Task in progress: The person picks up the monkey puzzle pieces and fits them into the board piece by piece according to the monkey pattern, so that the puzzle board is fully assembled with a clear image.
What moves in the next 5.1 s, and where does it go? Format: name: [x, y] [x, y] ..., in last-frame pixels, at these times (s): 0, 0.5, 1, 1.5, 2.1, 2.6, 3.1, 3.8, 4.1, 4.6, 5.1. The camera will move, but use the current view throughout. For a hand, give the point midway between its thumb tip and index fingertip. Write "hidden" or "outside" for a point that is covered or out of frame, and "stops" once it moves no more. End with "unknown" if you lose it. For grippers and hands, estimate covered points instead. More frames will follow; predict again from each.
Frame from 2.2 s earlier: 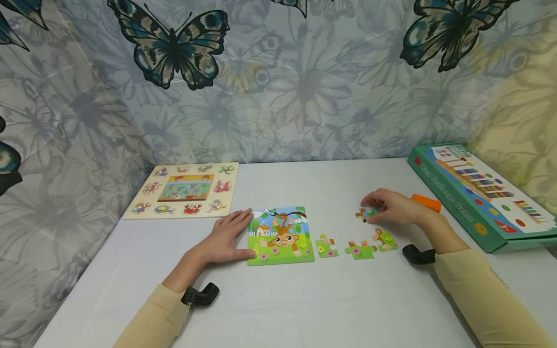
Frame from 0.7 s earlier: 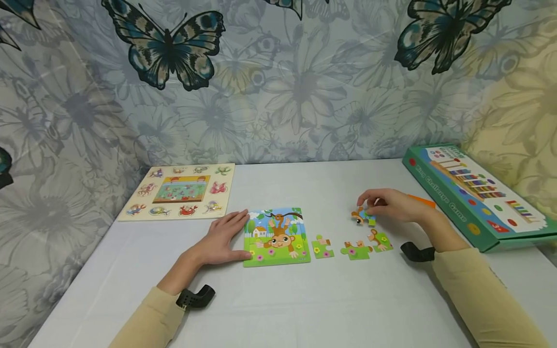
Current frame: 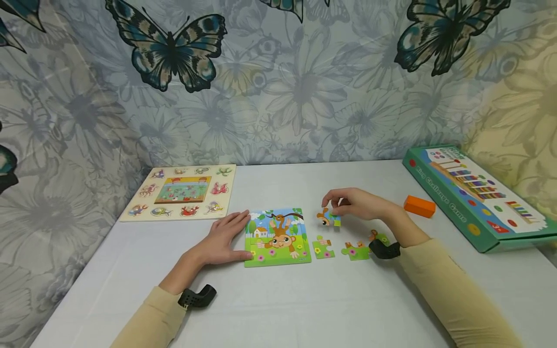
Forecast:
puzzle piece with monkey eye and blue sky: [328, 218] [300, 229] [291, 234] stops
right hand: [336, 210] [307, 219] [296, 224] [294, 229] [295, 236] [295, 233] [306, 223] [328, 242] [330, 248] [330, 246] [329, 237]

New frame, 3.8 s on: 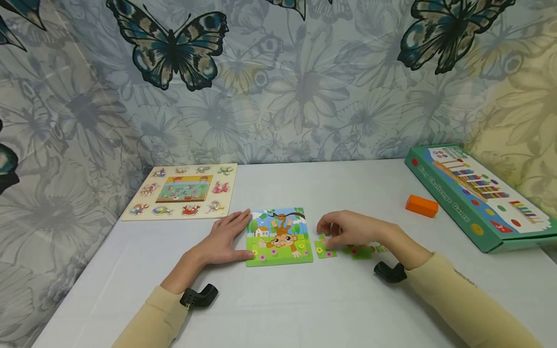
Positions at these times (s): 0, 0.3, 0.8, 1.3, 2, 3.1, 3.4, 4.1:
green corner puzzle piece with yellow and pink flowers: [325, 248] [324, 249] [324, 249] [325, 247] [285, 243] [260, 249] stops
right hand: [330, 242] [332, 247] [332, 246] [331, 236] [292, 233] [267, 244] [267, 248] [267, 251]

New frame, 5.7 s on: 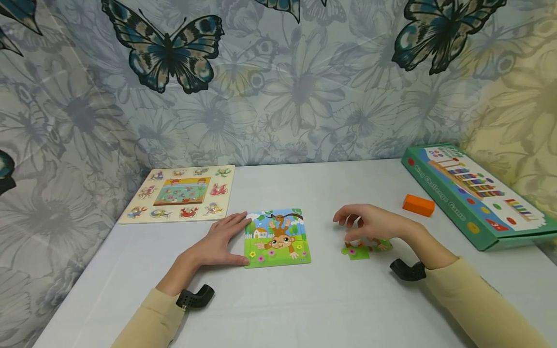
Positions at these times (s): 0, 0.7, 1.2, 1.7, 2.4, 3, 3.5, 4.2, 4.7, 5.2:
green puzzle piece with pink flower and two tabs: [357, 251] [356, 251] [354, 251] [353, 250] [359, 253] [347, 248] [324, 243] [280, 247] [276, 251] [276, 252]
right hand: [348, 232] [359, 247] [360, 252] [359, 253] [362, 247] [351, 240] [327, 235] [284, 240] [279, 245] [279, 249]

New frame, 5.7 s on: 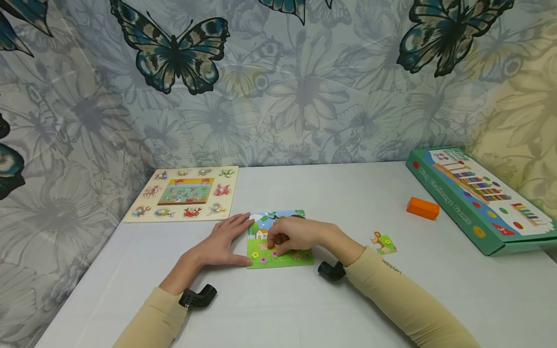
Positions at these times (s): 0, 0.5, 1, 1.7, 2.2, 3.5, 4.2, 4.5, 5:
green corner puzzle piece with monkey arm: [384, 244] [384, 244] [384, 244] [384, 244] [384, 244] [386, 245] [358, 241] [343, 241] [317, 244]
right hand: [281, 254] [285, 240] [312, 227] [359, 225] [383, 234] [390, 236] [366, 231] [352, 230] [326, 232]

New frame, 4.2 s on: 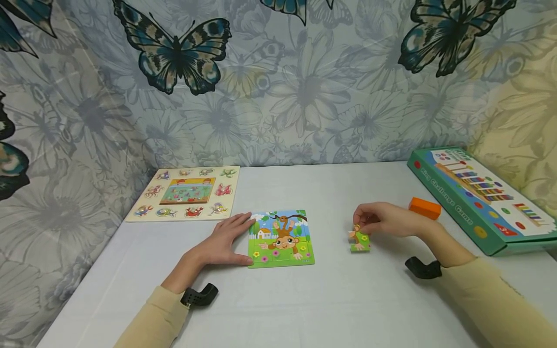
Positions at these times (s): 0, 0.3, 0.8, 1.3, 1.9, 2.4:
green corner puzzle piece with monkey arm: [359, 241] [344, 241] [318, 243] [302, 247] [300, 249] hidden
right hand: [367, 231] [353, 230] [327, 232] [309, 236] [306, 246] unknown

